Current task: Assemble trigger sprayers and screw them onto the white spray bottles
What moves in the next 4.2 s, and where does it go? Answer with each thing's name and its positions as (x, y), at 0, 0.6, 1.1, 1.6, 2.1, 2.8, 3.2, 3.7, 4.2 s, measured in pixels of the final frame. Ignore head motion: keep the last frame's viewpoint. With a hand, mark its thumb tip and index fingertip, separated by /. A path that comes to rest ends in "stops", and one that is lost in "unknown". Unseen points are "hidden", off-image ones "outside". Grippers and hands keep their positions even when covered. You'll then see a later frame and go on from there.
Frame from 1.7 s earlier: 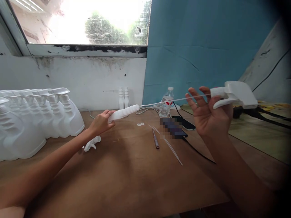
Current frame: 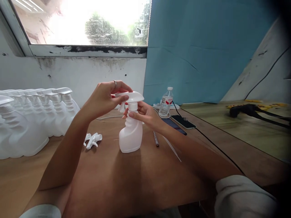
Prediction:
white trigger sprayer with dip tube: (131, 99) (132, 99) (134, 99) (134, 100) (133, 100) (142, 101) (138, 104) (53, 88) (26, 99)
white plastic spray bottle: (131, 135) (132, 136) (134, 137) (134, 138) (133, 139) (142, 138) (136, 145) (61, 134) (40, 135)
left hand: (129, 96)/(131, 93) (129, 98)/(131, 98) (131, 98)/(130, 99) (130, 98)/(130, 99) (130, 99)/(129, 100) (101, 77)/(115, 85) (99, 147)/(107, 130) (64, 146)/(53, 136) (50, 143)/(31, 148)
right hand: (130, 115)/(128, 106) (131, 110)/(129, 103) (131, 108)/(131, 105) (132, 108)/(131, 104) (129, 110)/(130, 108) (136, 114)/(134, 113) (130, 118)/(123, 113) (132, 112)/(124, 95) (156, 114)/(153, 104)

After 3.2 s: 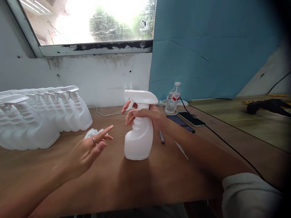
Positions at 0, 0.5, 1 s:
white trigger sprayer with dip tube: (142, 99) (61, 86) (39, 97)
white plastic spray bottle: (139, 139) (71, 129) (53, 130)
left hand: (105, 142)/(112, 126) (73, 140)/(63, 131) (61, 137)/(45, 141)
right hand: (134, 113)/(127, 109) (136, 107)/(128, 91) (162, 110)/(158, 100)

